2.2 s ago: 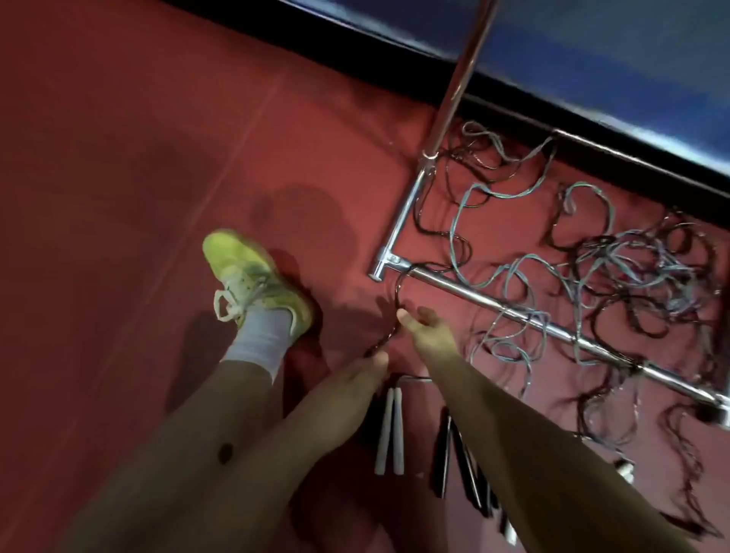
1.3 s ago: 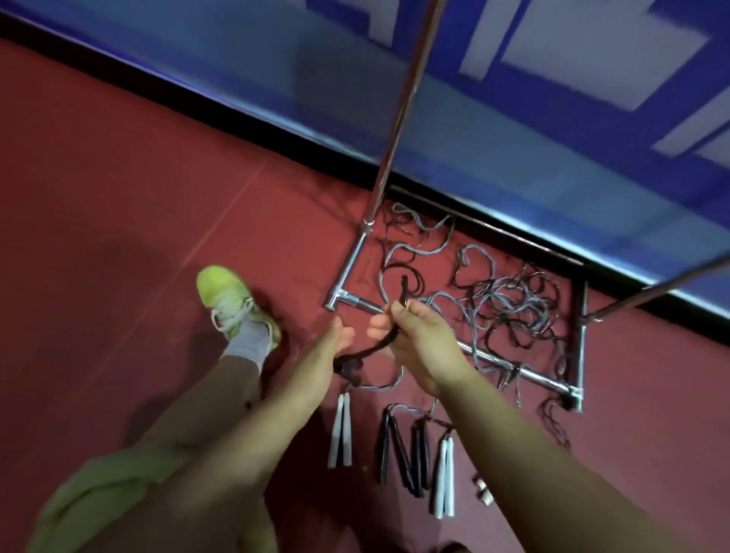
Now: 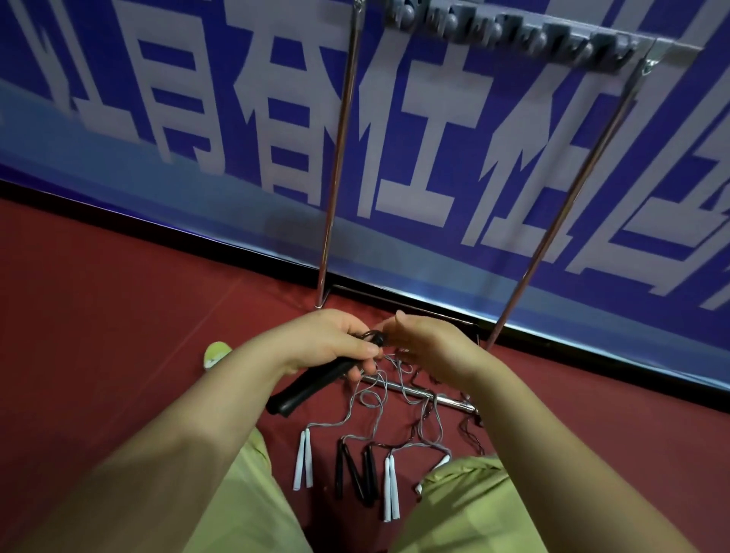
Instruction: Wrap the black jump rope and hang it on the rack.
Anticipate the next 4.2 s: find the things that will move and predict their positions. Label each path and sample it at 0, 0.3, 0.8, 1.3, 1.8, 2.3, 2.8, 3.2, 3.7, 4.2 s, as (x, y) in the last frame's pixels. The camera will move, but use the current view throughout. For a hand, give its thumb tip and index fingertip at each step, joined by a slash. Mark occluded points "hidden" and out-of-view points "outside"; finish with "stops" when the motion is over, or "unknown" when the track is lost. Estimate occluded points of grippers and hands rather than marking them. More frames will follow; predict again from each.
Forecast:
black jump rope: (331, 371) (356, 384) (362, 339) (357, 337) (376, 378) (363, 364) (368, 350) (360, 333) (366, 343) (400, 366)
left hand: (375, 352)/(379, 358) (384, 383)/(394, 391) (388, 334)/(400, 327) (370, 351)/(402, 319) (410, 410)/(435, 399) (391, 345)/(390, 341) (402, 335)/(399, 325) (386, 315)/(378, 317) (386, 349)/(381, 338) (420, 377)/(413, 370)
right hand: (385, 315)/(369, 336) (390, 308)/(412, 339) (426, 319)/(398, 358) (398, 356)/(395, 353) (383, 331)/(394, 328) (401, 340)/(418, 367) (399, 332)/(437, 364) (406, 353)/(419, 381) (414, 326)/(417, 337) (392, 324)/(406, 323)

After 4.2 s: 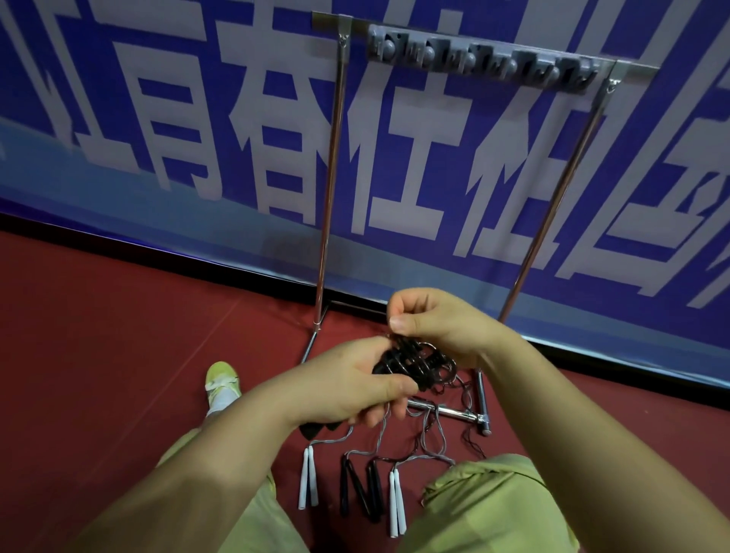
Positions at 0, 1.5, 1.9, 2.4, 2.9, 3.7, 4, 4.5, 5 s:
black jump rope: (394, 371) (378, 353) (377, 352) (377, 339) (377, 360) (380, 335) (373, 348) (384, 350) (375, 341)
left hand: (412, 380)/(406, 373) (376, 347)/(389, 382) (375, 332)/(389, 379) (382, 337)/(356, 355) (388, 355)/(392, 396) (364, 335)/(345, 371) (374, 350)/(345, 359) (362, 330)/(393, 390) (360, 326)/(373, 383)
right hand: (384, 331)/(397, 330) (408, 316)/(368, 353) (404, 312)/(383, 375) (409, 319)/(370, 369) (397, 328)/(373, 361) (392, 321)/(406, 378) (388, 320)/(396, 379) (407, 331)/(388, 351) (399, 316)/(390, 367)

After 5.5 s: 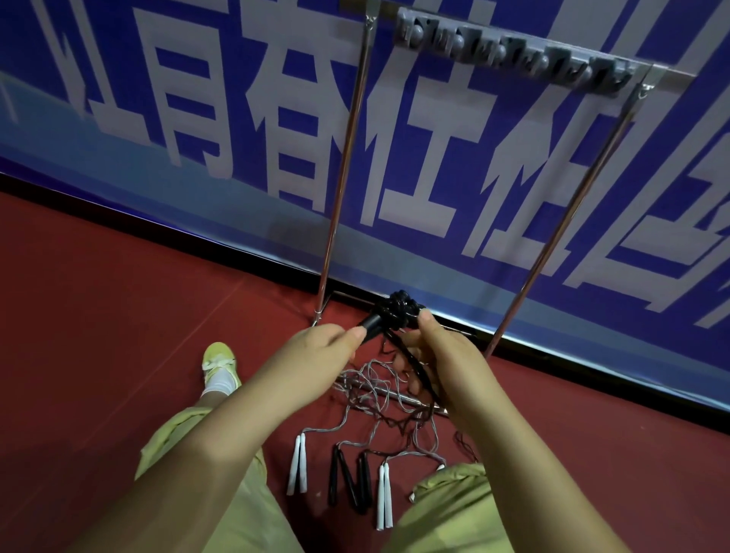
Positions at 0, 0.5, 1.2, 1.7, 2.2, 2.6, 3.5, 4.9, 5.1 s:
black jump rope: (382, 319) (382, 330) (388, 344) (395, 334) (395, 339) (404, 336) (411, 331) (380, 319) (377, 319)
left hand: (358, 322)/(349, 359) (375, 351)/(360, 352) (374, 328)/(390, 384) (377, 328)/(372, 372) (387, 348)/(366, 337) (363, 314)/(397, 381) (387, 328)/(389, 376) (365, 310)/(369, 340) (364, 312)/(366, 341)
right hand: (417, 308)/(390, 344) (403, 311)/(391, 347) (415, 334)/(399, 348) (416, 321)/(400, 356) (398, 326)/(403, 320) (420, 334)/(411, 307) (418, 326)/(422, 340) (392, 317)/(394, 340) (387, 318)/(391, 344)

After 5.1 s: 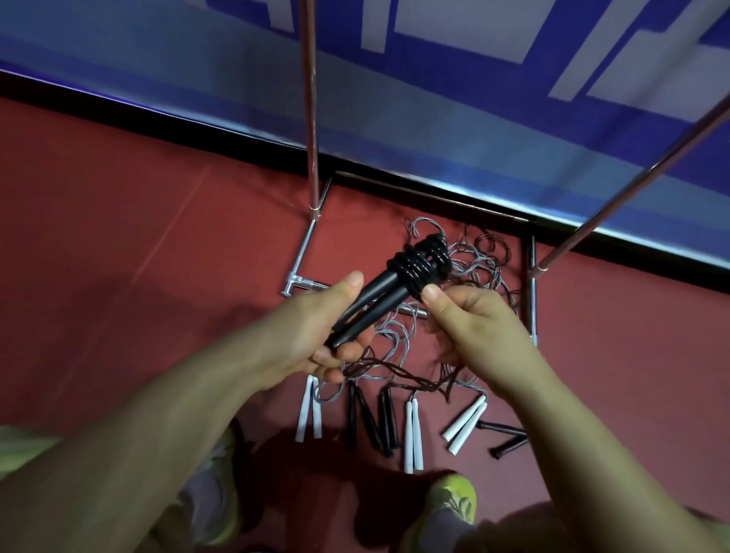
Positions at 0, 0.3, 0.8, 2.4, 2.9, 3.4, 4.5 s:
black jump rope: (397, 285) (398, 279) (393, 306) (376, 315) (377, 314) (378, 314) (382, 333)
left hand: (367, 273)/(375, 340) (365, 274)/(355, 324) (382, 332)/(354, 327) (383, 344)/(358, 329) unknown
right hand: (419, 284)/(427, 331) (432, 274)/(402, 321) (403, 294)/(385, 338) (390, 308)/(387, 369) unknown

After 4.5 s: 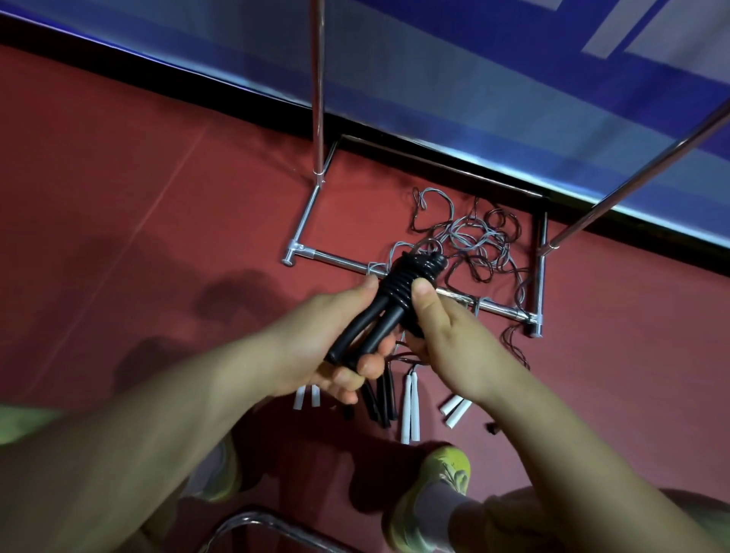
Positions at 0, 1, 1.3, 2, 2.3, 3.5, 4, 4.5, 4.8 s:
black jump rope: (391, 300) (393, 298) (399, 297) (413, 285) (396, 284) (413, 298) (384, 295) (387, 281) (377, 292)
left hand: (381, 277)/(390, 352) (376, 300)/(356, 318) (395, 317)/(377, 331) (409, 278)/(406, 352) (380, 283)/(380, 338) (386, 293)/(404, 358) (377, 332)/(361, 350) (376, 317)/(362, 330) (360, 318)/(333, 325)
right hand: (411, 277)/(406, 335) (397, 281)/(374, 345) (405, 283)/(389, 336) (428, 279)/(396, 327) (404, 281)/(408, 339) (425, 296)/(403, 316) (392, 302)/(373, 337) (402, 285)/(402, 338) (396, 287)/(367, 338)

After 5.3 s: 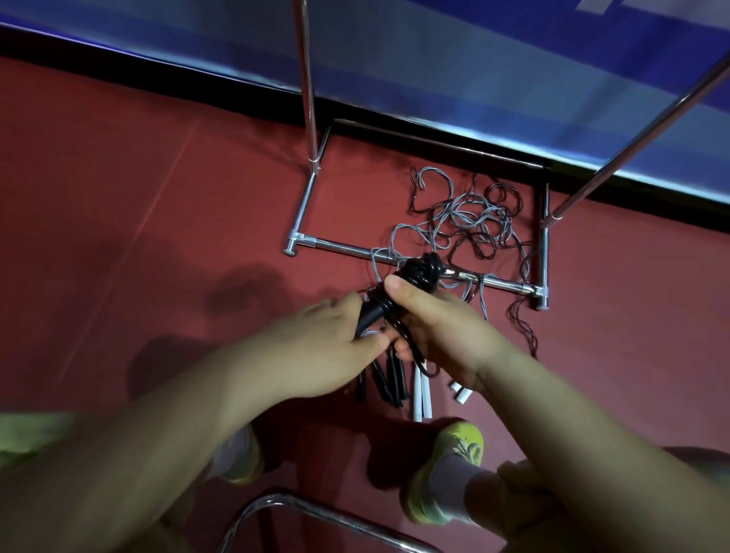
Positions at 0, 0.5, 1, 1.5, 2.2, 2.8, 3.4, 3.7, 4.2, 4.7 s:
black jump rope: (394, 293) (401, 275) (389, 273) (383, 289) (420, 275) (393, 274) (402, 282) (415, 272) (401, 271) (387, 275)
left hand: (390, 327)/(366, 320) (401, 290)/(406, 341) (385, 295)/(378, 327) (369, 311)/(348, 330) (412, 304)/(421, 334) (390, 311)/(390, 332) (395, 304)/(360, 306) (396, 287)/(408, 315) (389, 301)/(389, 311) (380, 306)/(360, 318)
right hand: (388, 283)/(368, 310) (399, 267)/(374, 318) (396, 264)/(390, 329) (389, 272)/(383, 347) (420, 279)/(405, 318) (400, 264)/(387, 335) (385, 264)/(383, 319) (407, 263)/(393, 298) (393, 261)/(399, 310) (390, 273)/(418, 337)

